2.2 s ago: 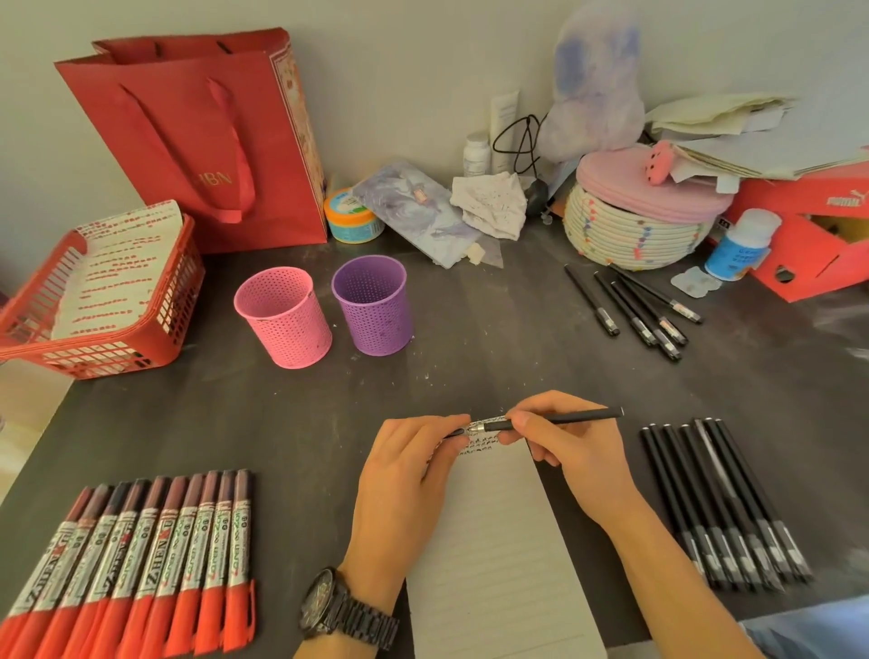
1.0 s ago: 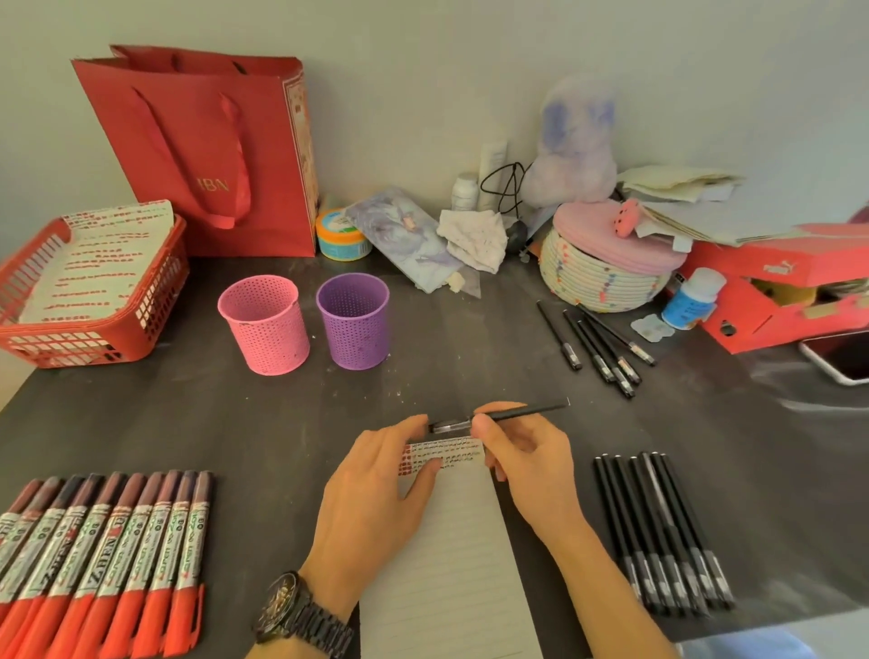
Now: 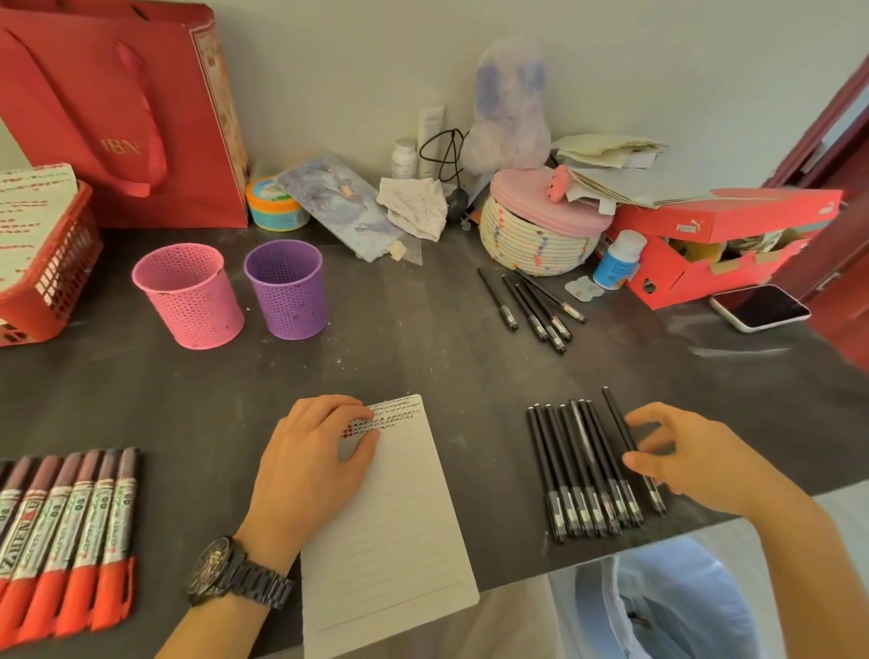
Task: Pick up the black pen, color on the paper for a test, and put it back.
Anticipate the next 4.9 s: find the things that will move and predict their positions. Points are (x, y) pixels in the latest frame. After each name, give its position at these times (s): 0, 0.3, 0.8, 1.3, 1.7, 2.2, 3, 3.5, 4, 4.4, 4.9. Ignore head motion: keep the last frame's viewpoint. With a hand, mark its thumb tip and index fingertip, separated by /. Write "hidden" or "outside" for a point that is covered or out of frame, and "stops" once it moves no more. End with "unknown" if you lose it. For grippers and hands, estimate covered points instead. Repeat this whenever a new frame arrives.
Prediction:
black gel pen: (497, 299) (497, 299) (497, 299) (497, 299) (487, 292) (442, 370) (418, 418) (422, 412) (465, 373) (457, 388) (454, 388)
left hand: (371, 433)/(369, 415) (371, 434)/(368, 415) (372, 432)/(369, 414) (370, 432)/(369, 417) (372, 425)/(373, 412) (372, 430)/(370, 412) (391, 431)/(361, 456) (397, 423)/(351, 465) (402, 447)/(366, 435) stops
right hand: (621, 456)/(620, 424) (624, 464)/(614, 437) (634, 452)/(623, 435) (487, 306)/(496, 290) (499, 314)/(505, 296) (413, 386)/(410, 379) (398, 420)/(384, 414) (411, 403)/(403, 409) (433, 357)/(431, 372) (417, 380)/(433, 406) (420, 384)/(428, 406)

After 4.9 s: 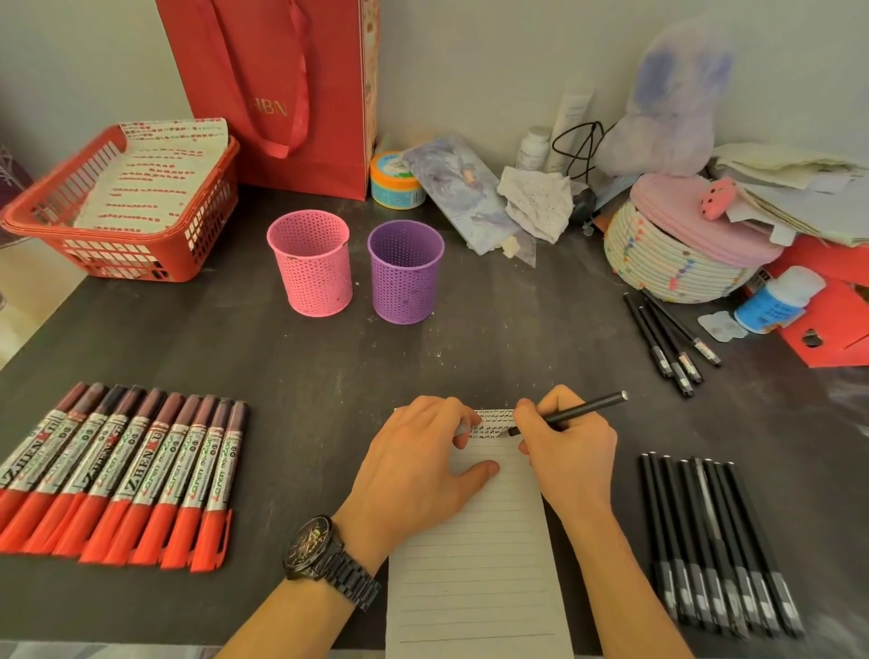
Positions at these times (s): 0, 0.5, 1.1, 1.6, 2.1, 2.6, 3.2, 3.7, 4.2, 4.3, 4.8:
black gel pen: (563, 414) (564, 416) (603, 415) (583, 442) (591, 443) (562, 438) (554, 441) (559, 440) (727, 442) (816, 453) (812, 515)
left hand: (499, 467)/(458, 448) (495, 466)/(457, 447) (481, 445)/(465, 443) (477, 422)/(481, 393) (475, 424)/(482, 410) (478, 432)/(485, 413) (489, 442)/(491, 423) (491, 441)/(497, 426) (478, 451)/(482, 406) stops
right hand: (523, 401)/(531, 427) (524, 402)/(533, 427) (560, 374)/(554, 404) (560, 418)/(549, 431) (566, 419)/(555, 434) (554, 416)/(537, 432) (525, 420)/(520, 431) (515, 425)/(509, 427) (683, 436)/(668, 437) (767, 453)/(758, 450) (788, 511)/(807, 477)

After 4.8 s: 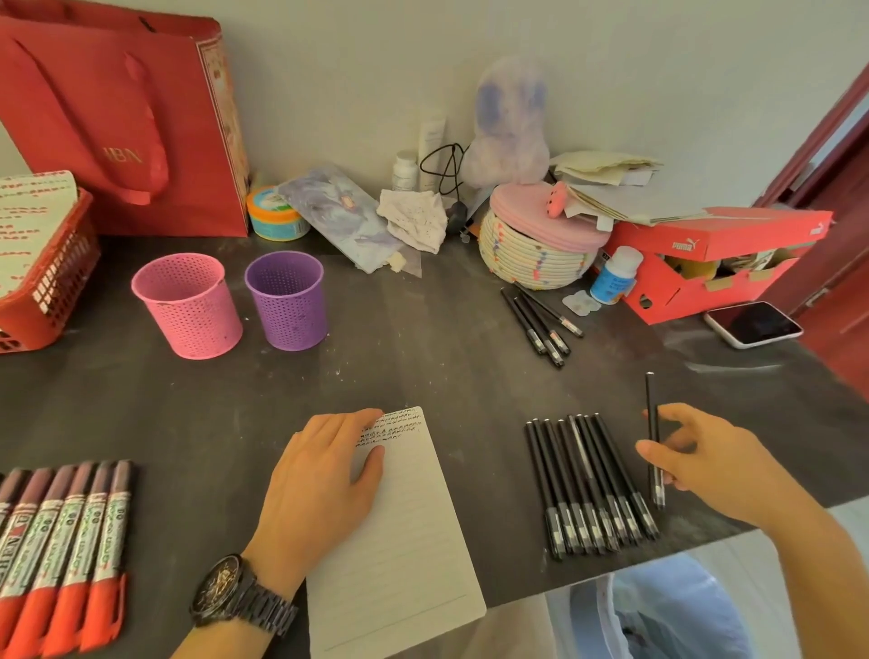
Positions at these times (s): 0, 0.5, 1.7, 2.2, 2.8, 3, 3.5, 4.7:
black gel pen: (654, 439) (643, 468) hidden hidden (629, 468) stops
black gel pen: (523, 322) (523, 322) (523, 322) (518, 316) (457, 391) (431, 422) (431, 437) (459, 404)
left hand: (378, 451)/(376, 415) (377, 447)/(376, 414) (376, 450)/(378, 416) (376, 449)/(376, 423) (384, 453)/(383, 414) (402, 457)/(390, 420) (396, 442)/(376, 464) (410, 468)/(383, 437)
right hand: (635, 440)/(649, 410) (629, 465)/(636, 443) (520, 335)/(525, 322) (523, 332)/(547, 330) (434, 397)/(433, 407) (414, 421)/(409, 424) (412, 437)/(399, 442) (415, 390)/(431, 420)

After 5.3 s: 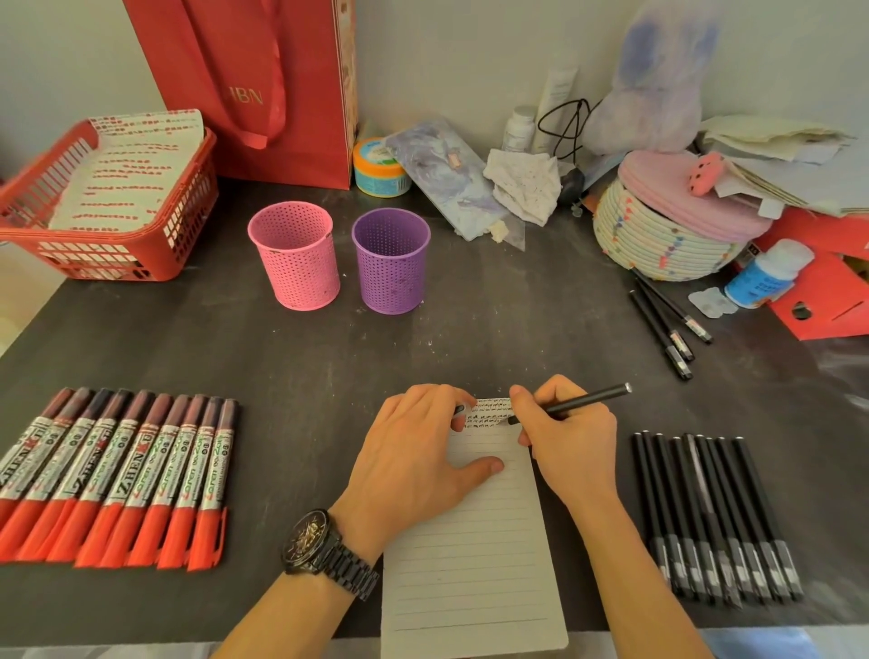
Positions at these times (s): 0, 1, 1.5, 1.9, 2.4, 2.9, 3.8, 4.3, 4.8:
black gel pen: (566, 405) (568, 406) (599, 400) (588, 423) (589, 429) (574, 431) (553, 430) (564, 430) (662, 426)
left hand: (502, 460)/(466, 422) (502, 461)/(473, 414) (472, 417)/(476, 405) (469, 411)/(476, 388) (472, 417)/(474, 402) (475, 421)/(478, 403) (481, 428)/(486, 409) (483, 433)/(491, 411) (474, 437)/(471, 396)
right hand: (515, 386)/(524, 414) (519, 388)/(523, 413) (564, 367)/(548, 385) (561, 408)/(550, 418) (558, 416)/(545, 420) (551, 418)/(541, 423) (523, 420)/(517, 424) (515, 424)/(510, 422) (599, 429)/(585, 425)

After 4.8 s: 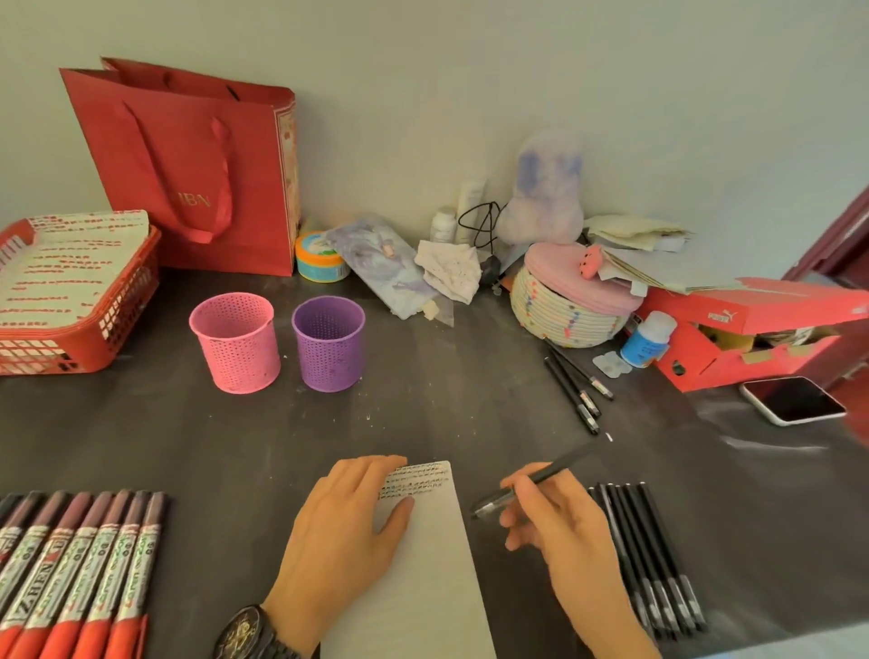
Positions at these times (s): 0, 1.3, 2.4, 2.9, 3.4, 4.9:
black gel pen: (540, 476) (692, 561) hidden hidden (673, 550) (673, 550)
black gel pen: (572, 394) (572, 394) (560, 393) (506, 394) (482, 485) (513, 467)
left hand: (409, 506)/(405, 465) (405, 504)/(400, 467) (404, 503)/(404, 482) (403, 500)/(404, 478) (405, 505)/(406, 478) (429, 521)/(411, 482)
right hand: (513, 486)/(501, 483) (676, 560)/(674, 533) (572, 415)/(575, 411) (498, 435)/(487, 422) (444, 494)/(449, 486) (476, 442)/(476, 457)

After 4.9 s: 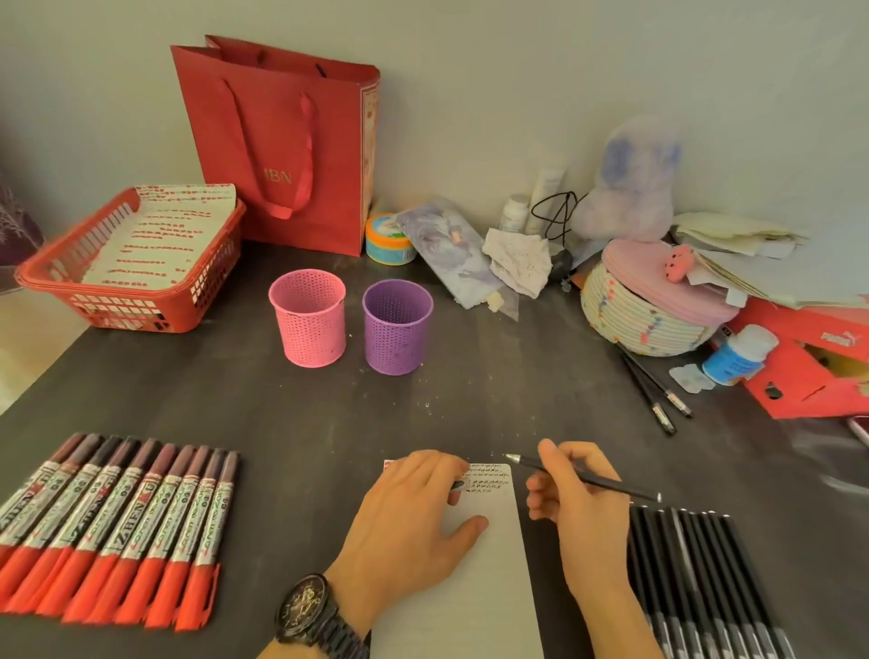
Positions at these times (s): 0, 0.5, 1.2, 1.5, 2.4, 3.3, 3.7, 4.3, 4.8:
black gel pen: (584, 478) (563, 474) (561, 474) (561, 475) (564, 475) (561, 475) (565, 481) (543, 482) (530, 481)
left hand: (488, 519)/(471, 476) (483, 518)/(466, 474) (485, 517)/(467, 476) (485, 517)/(466, 477) (485, 519)/(466, 483) (462, 475)/(467, 444) (464, 476)/(464, 464) (467, 484)/(469, 467) (472, 489)/(474, 474)
right hand: (543, 445)/(542, 461) (524, 454)/(532, 486) (518, 455)/(525, 481) (519, 455)/(526, 481) (522, 458)/(530, 484) (539, 458)/(528, 466) (540, 465)/(530, 470) (522, 470)/(518, 472) (501, 472)/(500, 471)

